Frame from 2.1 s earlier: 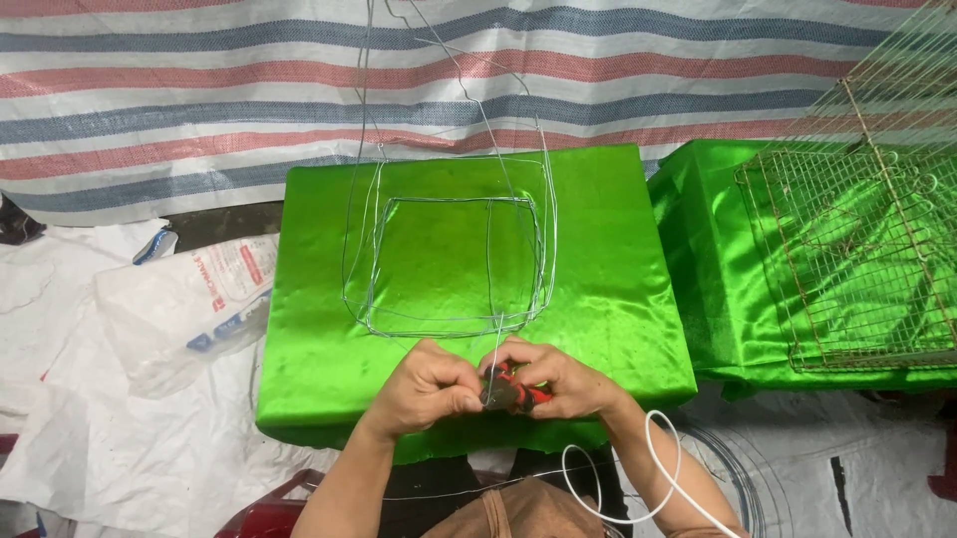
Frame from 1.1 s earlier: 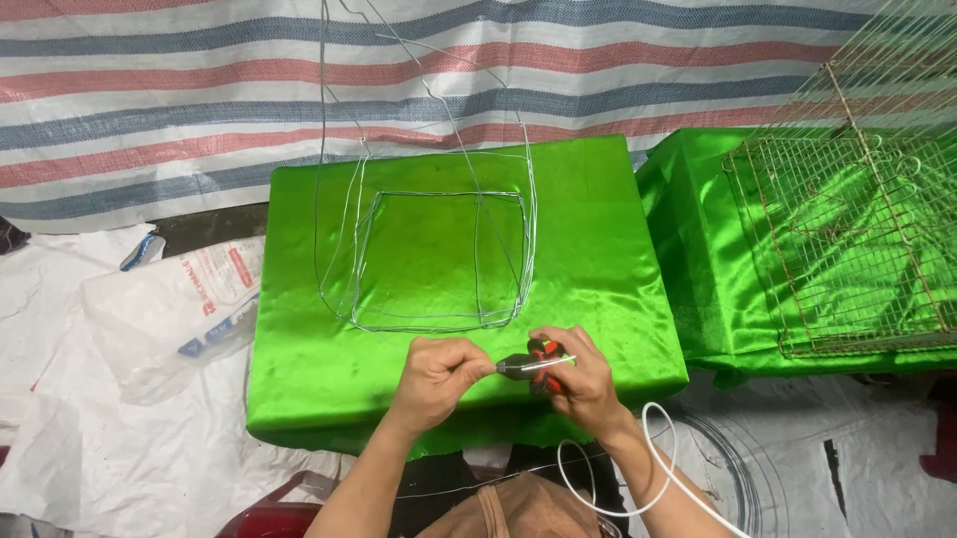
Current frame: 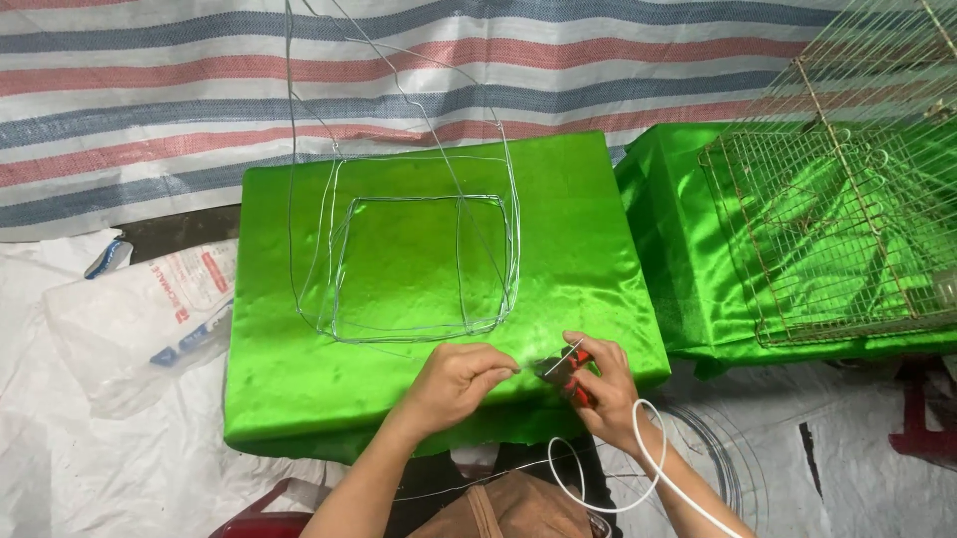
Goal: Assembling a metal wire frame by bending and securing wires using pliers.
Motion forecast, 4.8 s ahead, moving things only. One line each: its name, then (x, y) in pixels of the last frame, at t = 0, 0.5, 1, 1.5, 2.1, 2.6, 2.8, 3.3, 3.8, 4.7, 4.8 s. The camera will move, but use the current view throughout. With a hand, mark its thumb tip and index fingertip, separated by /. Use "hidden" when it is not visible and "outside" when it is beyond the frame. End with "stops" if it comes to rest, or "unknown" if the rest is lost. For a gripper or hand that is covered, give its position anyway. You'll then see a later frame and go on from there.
red-handled pliers: (565, 371) (569, 384) (561, 376) (568, 330) (581, 380) (598, 375) (610, 366) (602, 306) (591, 319) stops
left hand: (509, 368)/(520, 370) (521, 369)/(529, 367) (516, 378)/(528, 380) (333, 357)/(295, 337) (356, 327)/(319, 304) (354, 324)/(329, 304) (352, 325)/(331, 307) (351, 324)/(332, 307) (362, 324)/(344, 309) (345, 321)/(354, 323) (344, 322)/(354, 323)
right hand: (565, 385)/(564, 377) (566, 401)/(564, 386) (554, 384)/(554, 378) (575, 364)/(577, 343) (592, 419)/(583, 401) (612, 419)/(590, 377) (631, 408)/(614, 392) (621, 342)/(620, 330) (483, 362)/(482, 357) (441, 322)/(433, 324) (433, 327)/(423, 322)

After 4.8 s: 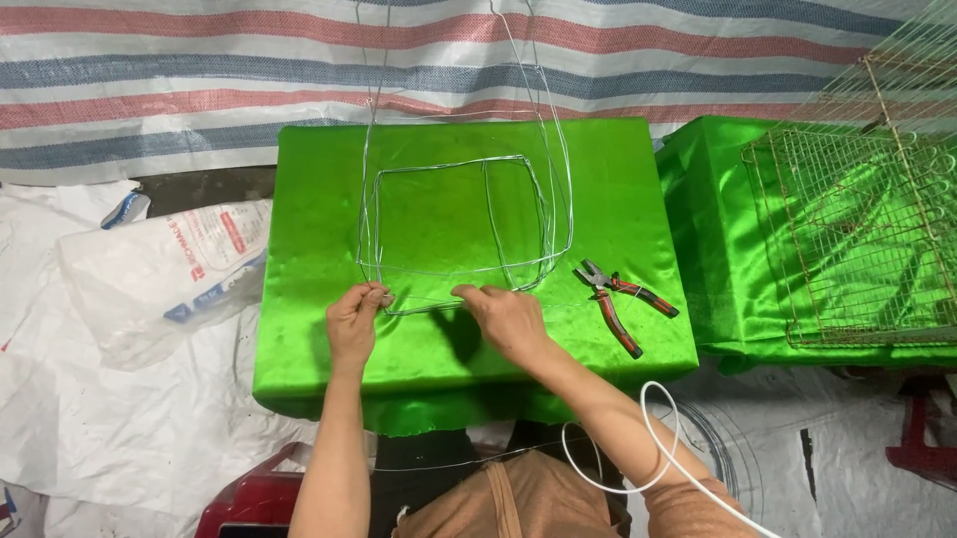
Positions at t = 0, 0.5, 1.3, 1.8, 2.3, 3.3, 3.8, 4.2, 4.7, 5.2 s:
metal wire frame: (464, 202) (458, 201) (463, 190) (457, 192) (456, 199) (455, 220) (455, 226) (451, 227) (447, 231) (448, 234)
left hand: (377, 289)/(386, 292) (374, 291)/(386, 294) (471, 311)/(459, 301) (464, 299)/(455, 301) (393, 315)/(379, 301) (508, 327)/(507, 311) (537, 293)/(542, 284) (536, 296)/(543, 291) (530, 300)/(542, 295) (526, 306)/(543, 300)
right hand: (467, 301)/(457, 296) (502, 309)/(496, 306) (549, 303)/(545, 300) (549, 288)/(553, 239) (547, 268)/(550, 273) (548, 286)/(543, 288) (548, 293)/(549, 294) (548, 290)/(553, 293) (551, 298)/(545, 297) (551, 303)/(543, 303)

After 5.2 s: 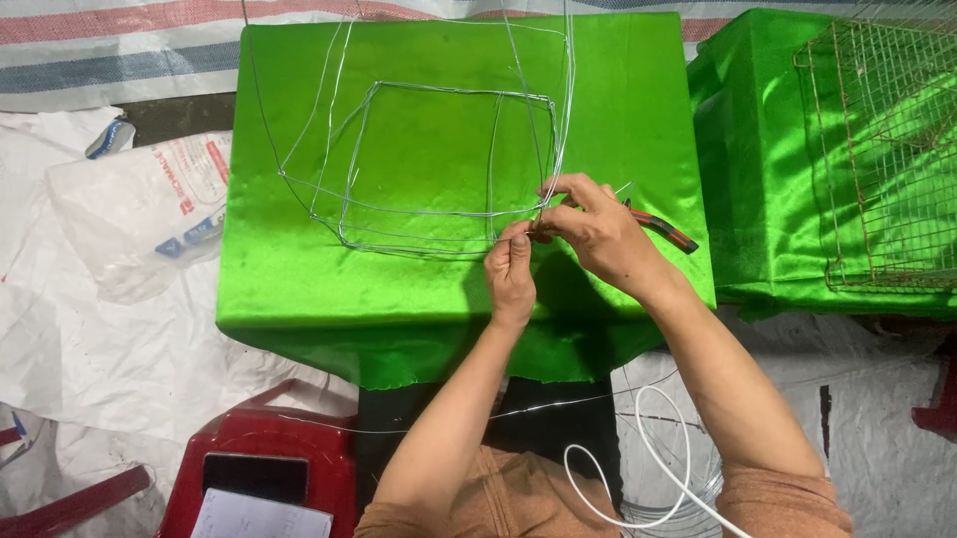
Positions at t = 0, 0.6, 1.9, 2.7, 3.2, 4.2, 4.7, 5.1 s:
left hand: (520, 232)/(541, 227) (510, 231)/(535, 232) (511, 241)/(528, 259) (506, 232)/(525, 245) (508, 233)/(527, 241) (520, 245)/(527, 243) (466, 246)/(461, 228) (509, 255)/(498, 262)
right hand: (549, 227)/(539, 227) (542, 228)/(528, 226) (488, 213)/(496, 218) (513, 235)/(506, 219) (510, 229)/(498, 228) (498, 272)/(490, 257) (436, 261)/(442, 255) (490, 290)/(490, 298)

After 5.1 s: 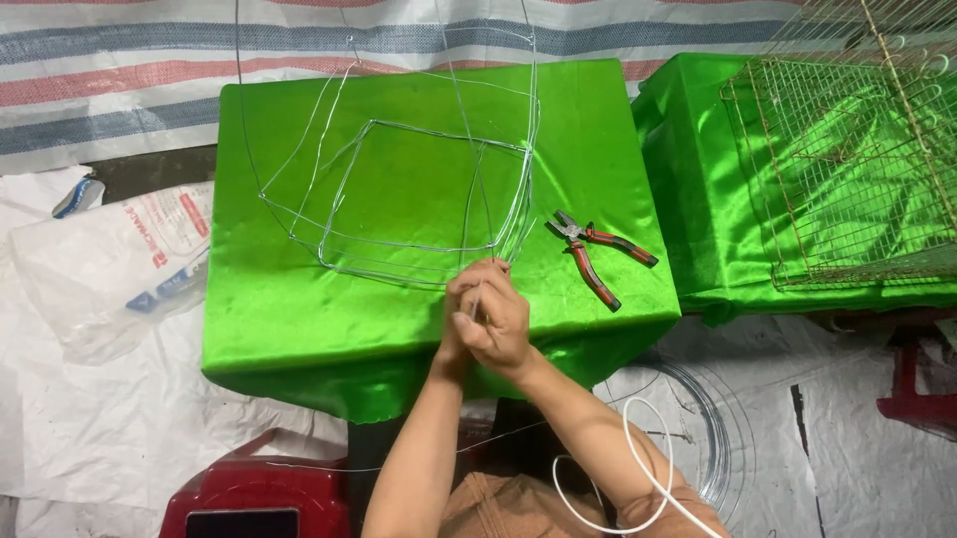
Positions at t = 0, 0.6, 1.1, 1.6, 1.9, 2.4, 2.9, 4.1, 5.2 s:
red-handled pliers: (595, 251) (595, 251) (595, 251) (595, 251) (595, 251) (587, 249) (595, 238) (528, 331) (529, 337)
left hand: (488, 278)/(478, 285) (491, 277)/(515, 276) (493, 272)/(512, 267) (497, 275)/(518, 268) (499, 274)/(513, 263) (494, 270)/(506, 257) (495, 270)/(510, 261) (502, 263)/(520, 257) (502, 262)/(521, 256)
right hand: (475, 307)/(475, 316) (585, 251)/(587, 290) (584, 220)/(579, 254) (590, 211)/(569, 236) (607, 245)/(621, 225) (596, 254)/(613, 246) (600, 256)/(610, 260) (509, 370)/(502, 331) (512, 365)/(513, 353)

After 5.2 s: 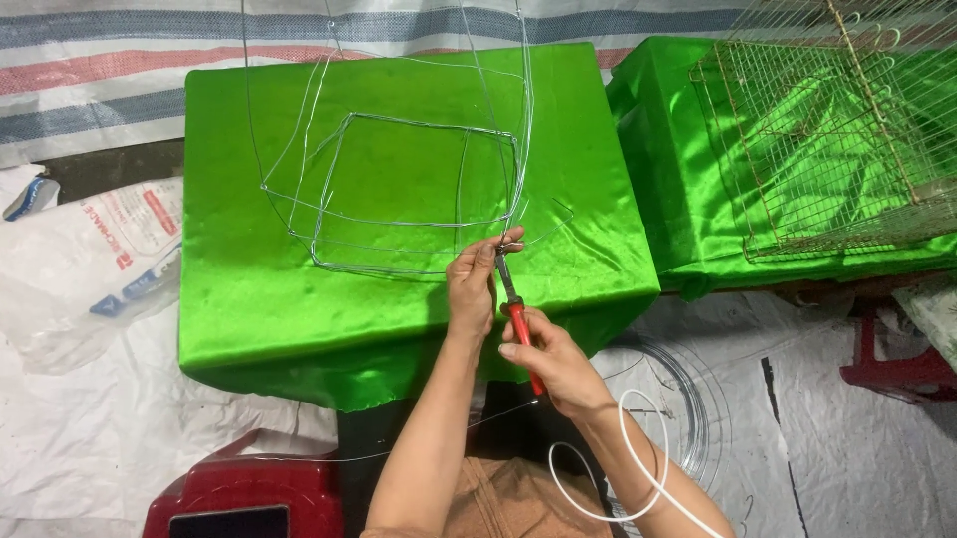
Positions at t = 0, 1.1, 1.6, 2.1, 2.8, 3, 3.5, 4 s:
red-handled pliers: (517, 317) (515, 308) (519, 309) (522, 309) (524, 312) (526, 309) (524, 310) (600, 252)
left hand: (487, 244)/(507, 238) (488, 244)/(508, 241) (490, 244)/(511, 243) (487, 243)/(507, 242) (494, 245)/(516, 239) (496, 245)/(518, 238) (492, 246)/(515, 237) (482, 252)/(467, 217)
right hand: (501, 346)/(502, 334) (500, 334)/(501, 335) (507, 332)/(513, 347) (507, 336)/(524, 358) (507, 323)/(510, 347) (510, 321)/(511, 348) (506, 331)/(518, 357) (576, 267)/(590, 285)

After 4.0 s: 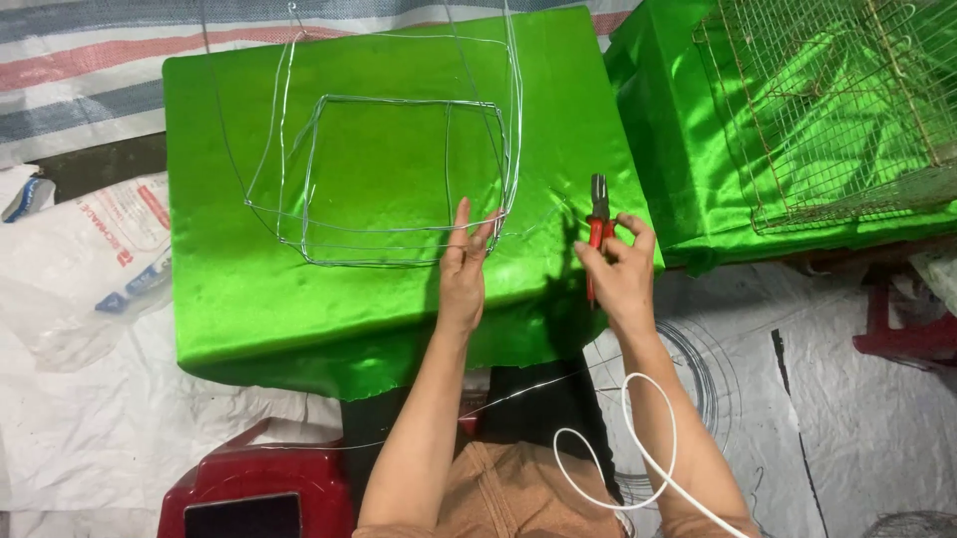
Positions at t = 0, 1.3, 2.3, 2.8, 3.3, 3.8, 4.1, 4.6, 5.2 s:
red-handled pliers: (598, 232) (580, 206) stops
metal wire frame: (389, 152) (396, 145) (413, 160) (415, 164) (396, 164) (397, 157) stops
left hand: (476, 236)/(460, 201) (370, 266)/(369, 249) (277, 274)/(253, 249) (289, 245)/(304, 230) (261, 226)/(271, 200) (268, 238)/(273, 207) (268, 239)/(272, 208) (275, 248)/(279, 223) (244, 210)/(252, 192)
right hand: (575, 248)/(591, 266) (425, 260)/(410, 253) (438, 288)/(427, 289) (559, 235)/(564, 205) (527, 222)/(512, 207) (556, 187)/(542, 177) (556, 102)/(546, 93) (489, 65)/(486, 58) (490, 60)/(483, 44)

